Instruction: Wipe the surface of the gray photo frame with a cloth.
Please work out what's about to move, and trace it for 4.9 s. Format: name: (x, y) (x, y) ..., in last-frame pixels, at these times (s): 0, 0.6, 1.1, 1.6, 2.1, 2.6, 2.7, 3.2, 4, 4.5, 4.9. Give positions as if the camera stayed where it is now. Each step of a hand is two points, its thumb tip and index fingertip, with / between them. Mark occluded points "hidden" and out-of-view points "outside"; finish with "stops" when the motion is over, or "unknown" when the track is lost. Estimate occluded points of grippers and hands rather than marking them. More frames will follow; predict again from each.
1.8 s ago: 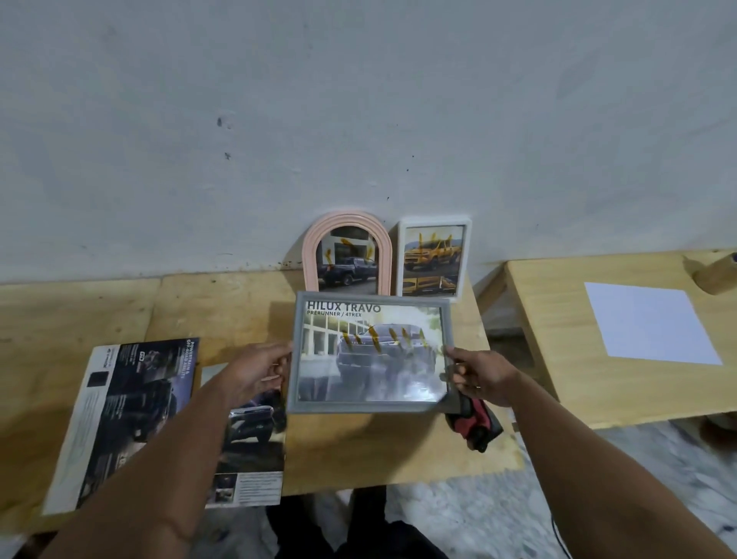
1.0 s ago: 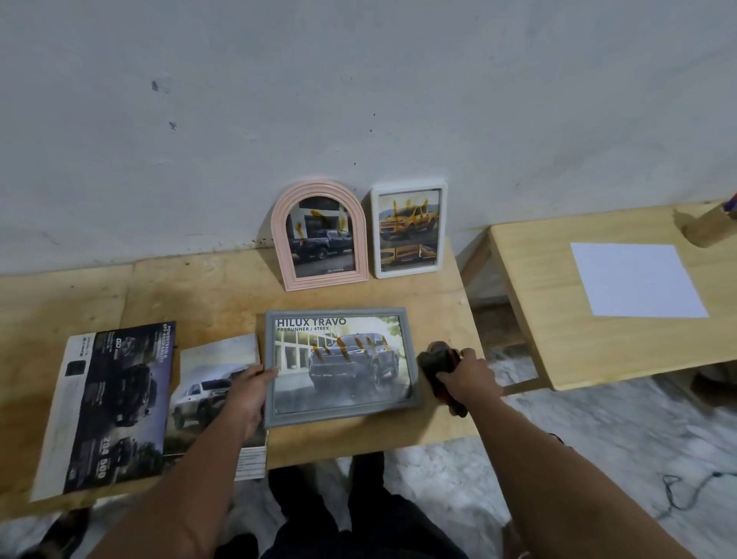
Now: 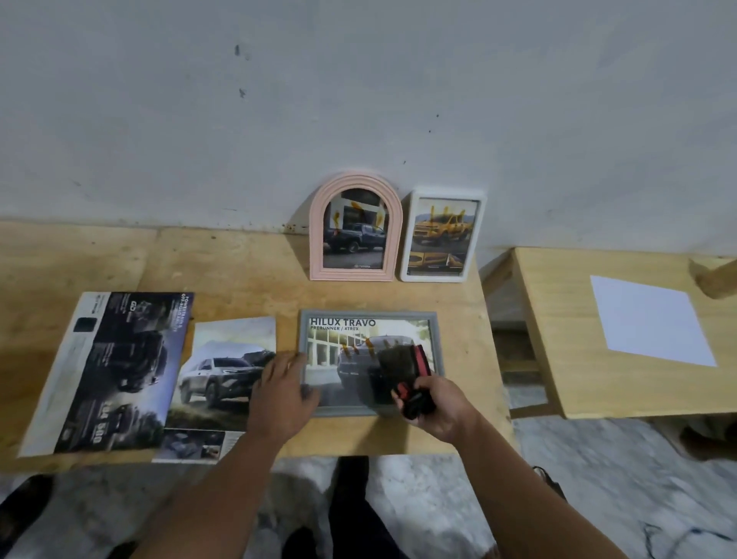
black and red cloth: (408, 376) (331, 322) (320, 393) (344, 343) (347, 396) (351, 372) (349, 383) (351, 342) (336, 319) (345, 380) (362, 336)
left hand: (316, 387)/(303, 356) (326, 411)/(299, 356) stops
right hand: (411, 392)/(406, 382) (333, 317)/(331, 318) (326, 392)/(322, 393) (350, 341)/(342, 337) (347, 385)/(336, 383) (360, 366)/(350, 363) (356, 381)/(347, 379) (361, 339)/(350, 335) (346, 325)/(340, 317) (360, 379)/(343, 373) (377, 338)/(367, 331)

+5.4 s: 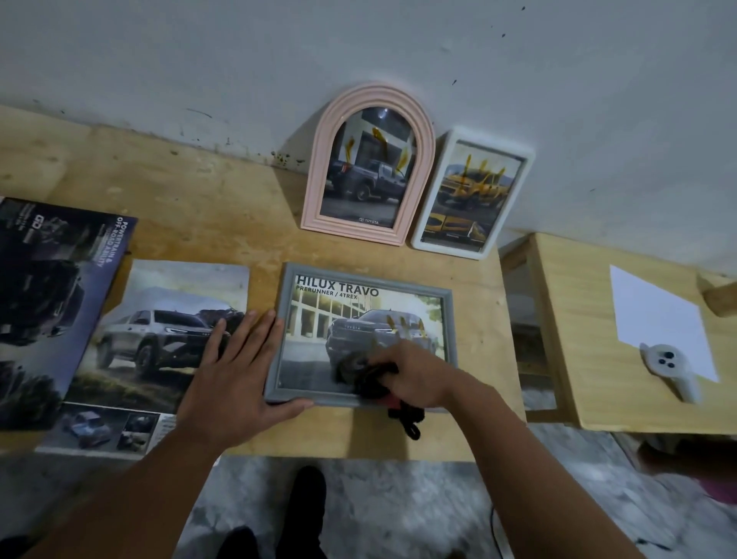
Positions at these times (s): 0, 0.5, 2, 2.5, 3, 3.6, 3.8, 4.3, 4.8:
black and red cloth: (373, 380) (373, 345) (330, 342) (304, 342) (400, 323) (409, 326) (399, 327) (414, 321) (377, 377)
right hand: (390, 373)/(366, 376) (394, 356)/(375, 343) (356, 340)/(329, 330) (331, 364)/(308, 346) (421, 323)/(403, 309) (432, 324)/(403, 316) (417, 333)/(395, 320) (435, 322)/(414, 308) (402, 382)/(381, 373)

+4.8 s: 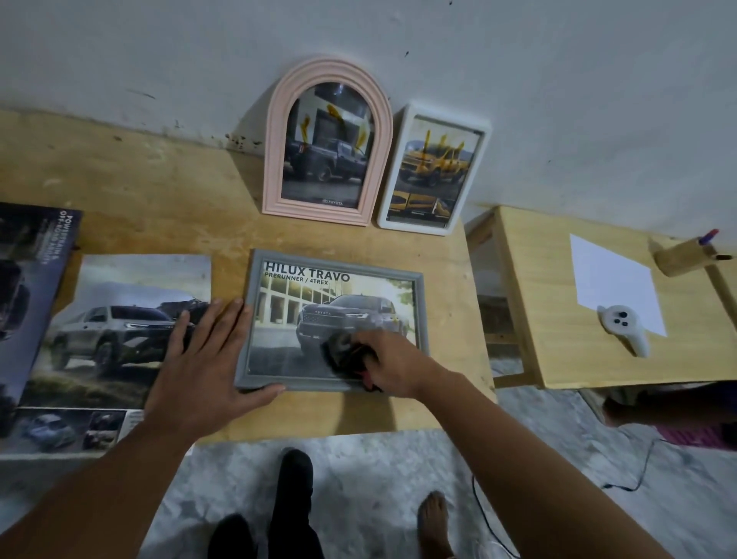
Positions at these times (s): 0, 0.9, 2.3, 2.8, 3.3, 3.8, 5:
black and red cloth: (349, 356) (368, 336) (260, 348) (380, 293) (330, 309) (318, 320) (331, 287)
right hand: (374, 358)/(353, 352) (399, 332)/(374, 321) (279, 355)/(257, 343) (383, 295)/(382, 280) (343, 318)/(332, 298) (329, 333)/(322, 308) (345, 305)/(336, 283)

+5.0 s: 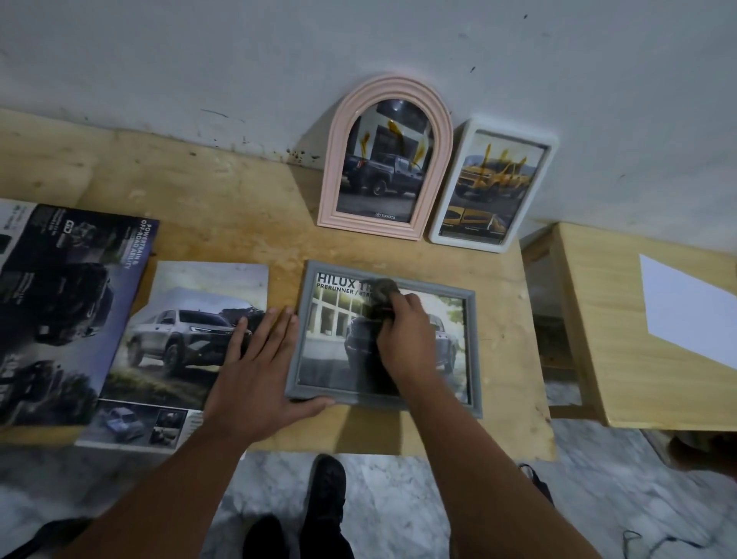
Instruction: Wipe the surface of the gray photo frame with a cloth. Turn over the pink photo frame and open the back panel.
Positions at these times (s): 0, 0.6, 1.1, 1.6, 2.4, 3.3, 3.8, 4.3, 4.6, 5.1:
gray photo frame: (386, 338) (386, 338) (386, 338) (386, 338) (394, 357) (180, 151) (188, 118) stops
black and red cloth: (381, 302) (342, 304) (451, 341) (511, 379) (521, 365) stops
dark truck picture with white back: (385, 161) (385, 161) (385, 161) (385, 161) (385, 161) (385, 161) (385, 161) (385, 161) (386, 162) (381, 180)
left hand: (331, 398)/(292, 318) (335, 392)/(296, 314) (328, 400)/(296, 319) (330, 394)/(307, 326) (371, 307)/(340, 321) (68, 114)/(59, 109) (106, 99)/(69, 77) (244, 179)/(245, 166) (337, 147)/(315, 136) (340, 143)/(342, 150)
right hand: (394, 321)/(386, 298) (358, 316)/(342, 303) (464, 335)/(453, 321) (524, 377)/(540, 361) (478, 369)/(478, 379) (269, 171)/(293, 168) (248, 142)/(282, 134) (367, 213)/(370, 193) (425, 130)/(445, 106) (436, 138)/(452, 126)

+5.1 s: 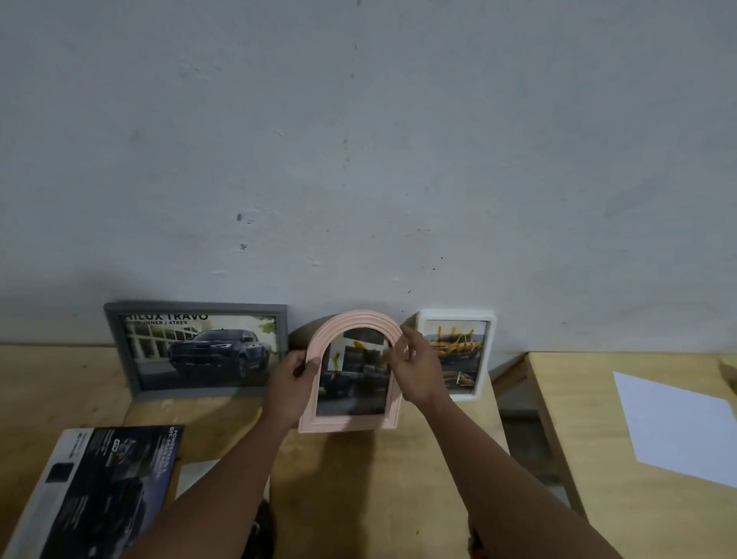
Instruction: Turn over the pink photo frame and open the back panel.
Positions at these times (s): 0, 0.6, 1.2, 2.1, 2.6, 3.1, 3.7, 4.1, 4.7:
pink arched photo frame: (352, 371) (382, 444) (377, 508) (375, 531) stops
brown arched back panel: hidden hidden (373, 496) (373, 506) (356, 483) (356, 427) (347, 410) stops
dark truck picture with white back: (354, 372) hidden hidden hidden (369, 529) (369, 529) (369, 529) (369, 529) (366, 515)
left hand: (316, 360)/(318, 362) (381, 466)/(378, 458) outside (326, 513)/(314, 488) (294, 481)/(290, 468) (315, 427)/(301, 422) (298, 406)/(293, 411) (304, 441)/(303, 435) (323, 510)/(326, 517)
right hand: (387, 349)/(402, 328) (441, 411)/(424, 421) (434, 491)/(436, 472) (436, 486)/(443, 485) (426, 489)/(424, 468) (412, 426)/(421, 409) (407, 425)/(403, 416) (417, 455)/(418, 462) (423, 486)/(425, 485)

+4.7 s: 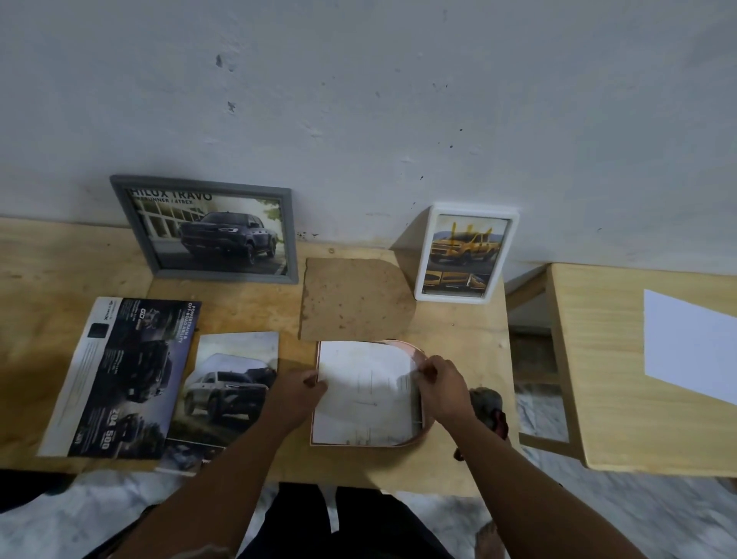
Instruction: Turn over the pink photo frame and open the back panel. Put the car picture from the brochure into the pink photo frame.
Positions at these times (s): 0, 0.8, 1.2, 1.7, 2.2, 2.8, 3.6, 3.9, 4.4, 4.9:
dark truck picture with white back: (366, 393) (361, 403) (366, 397) (232, 395) (91, 411) (86, 395) (69, 412) stops
silver truck brochure picture: (226, 398) (226, 398) (226, 398) (226, 398) (226, 398) (250, 409) (330, 419) (367, 424) (349, 413) (335, 424)
left hand: (323, 382)/(326, 387) (317, 407)/(315, 398) (314, 388)/(303, 377) (189, 392)/(193, 389) (61, 437)/(16, 425) (109, 446)/(107, 424) (229, 393)/(235, 393) (306, 399)/(307, 390) (305, 411)/(303, 383) (289, 446)/(297, 420)
right hand: (419, 373)/(422, 373) (416, 394)/(420, 393) (422, 368)/(414, 368) (295, 379)/(302, 368) (169, 363)/(169, 352) (210, 417)/(222, 359) (361, 406)/(358, 396) (417, 425)/(415, 416) (387, 408)/(401, 387) (368, 446)/(374, 410)

